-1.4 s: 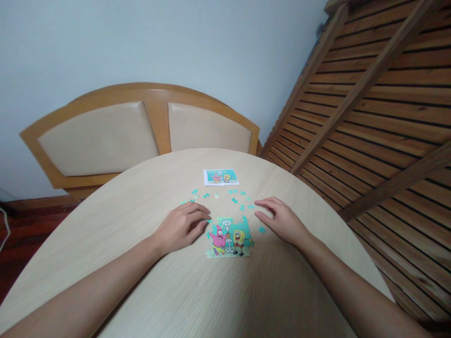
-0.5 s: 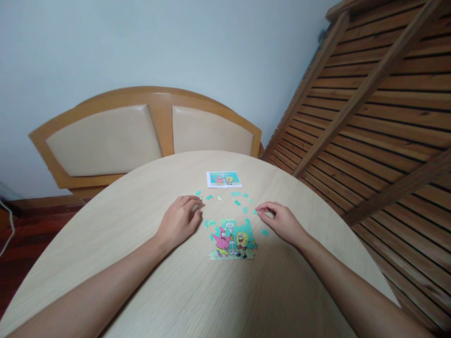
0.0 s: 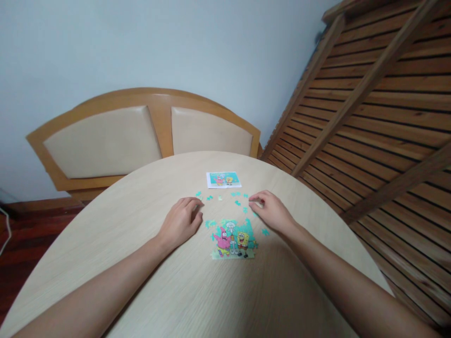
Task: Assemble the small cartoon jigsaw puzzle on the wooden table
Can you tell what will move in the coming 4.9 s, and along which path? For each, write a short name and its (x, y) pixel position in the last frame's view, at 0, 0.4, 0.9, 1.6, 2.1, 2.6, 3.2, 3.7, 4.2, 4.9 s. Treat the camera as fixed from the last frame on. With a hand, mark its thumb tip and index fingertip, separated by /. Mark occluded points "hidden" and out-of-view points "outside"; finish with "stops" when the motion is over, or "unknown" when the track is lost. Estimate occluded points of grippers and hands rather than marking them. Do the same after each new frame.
small teal puzzle piece: (245, 210) (245, 210) (244, 210) (234, 214) (218, 219) (218, 219) (212, 236) (210, 240) (210, 233) (215, 224)
left hand: (200, 213)/(203, 207) (200, 213)/(203, 207) (202, 214)/(206, 208) (217, 244)/(221, 217) (213, 237)/(221, 218) (213, 237)/(221, 217) (209, 234)/(219, 219) (210, 234)/(219, 218) (210, 233)/(219, 220) (214, 226)/(214, 229)
right hand: (251, 203)/(249, 202) (245, 213)/(244, 207) (245, 214)/(245, 208) (236, 214)/(231, 212) (220, 219)/(215, 219) (221, 219)/(215, 219) (215, 238)/(212, 238) (213, 240)/(210, 242) (214, 232)/(210, 235) (216, 226)/(214, 223)

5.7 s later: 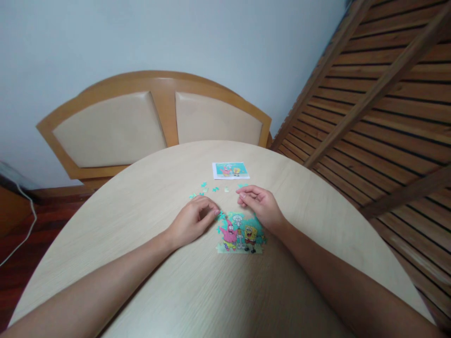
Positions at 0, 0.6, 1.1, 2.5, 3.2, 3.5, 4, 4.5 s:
small teal puzzle piece: (219, 212) (218, 212) (218, 218) (224, 219) (223, 219) (222, 221) (221, 223) hidden
left hand: (219, 211)/(219, 216) (217, 209)/(217, 214) (217, 218)/(216, 219) (222, 217)/(227, 219) (222, 218)/(224, 220) (222, 220)/(224, 222) (222, 220)/(223, 221) (215, 217)/(216, 218)
right hand: (237, 195)/(235, 194) (231, 206)/(227, 205) (233, 214)/(228, 214) (229, 224)/(226, 225) (229, 224)/(224, 222) (229, 225)/(224, 225) (230, 226)/(223, 227) (232, 227)/(222, 229)

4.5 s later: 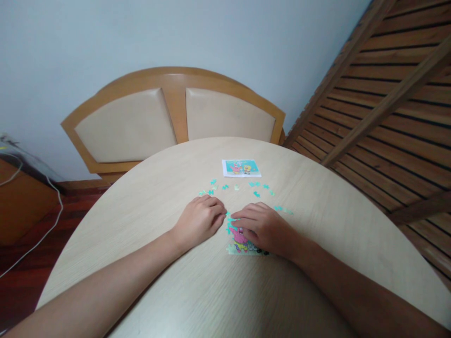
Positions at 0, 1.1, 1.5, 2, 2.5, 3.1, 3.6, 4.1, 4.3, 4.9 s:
left hand: (225, 215)/(226, 216) (221, 217)/(226, 217) (224, 217)/(225, 211) (224, 215)/(225, 210) (225, 213)/(228, 206) (222, 215)/(227, 213) (222, 216)/(226, 213) (224, 219)/(226, 213) (223, 217)/(224, 213) (224, 219)/(224, 218)
right hand: (242, 227)/(231, 227) (242, 227)/(232, 228) (242, 225)/(233, 227) (242, 227)/(232, 228) (240, 228)/(231, 229) (231, 214)/(226, 214) (230, 214)/(227, 216) stops

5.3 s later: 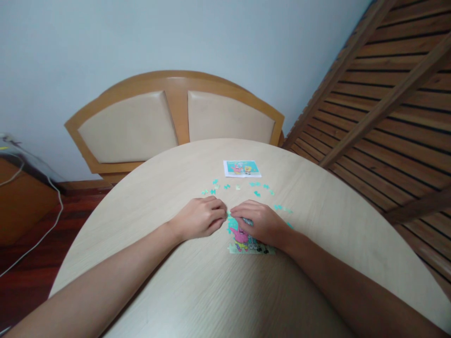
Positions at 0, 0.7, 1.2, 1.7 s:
left hand: (225, 219)/(225, 220) (226, 222)/(232, 220) (211, 198)/(213, 192) (204, 194)/(203, 191)
right hand: (237, 218)/(229, 220) (259, 198)/(253, 198) (272, 186)/(269, 182) (272, 187)/(267, 187)

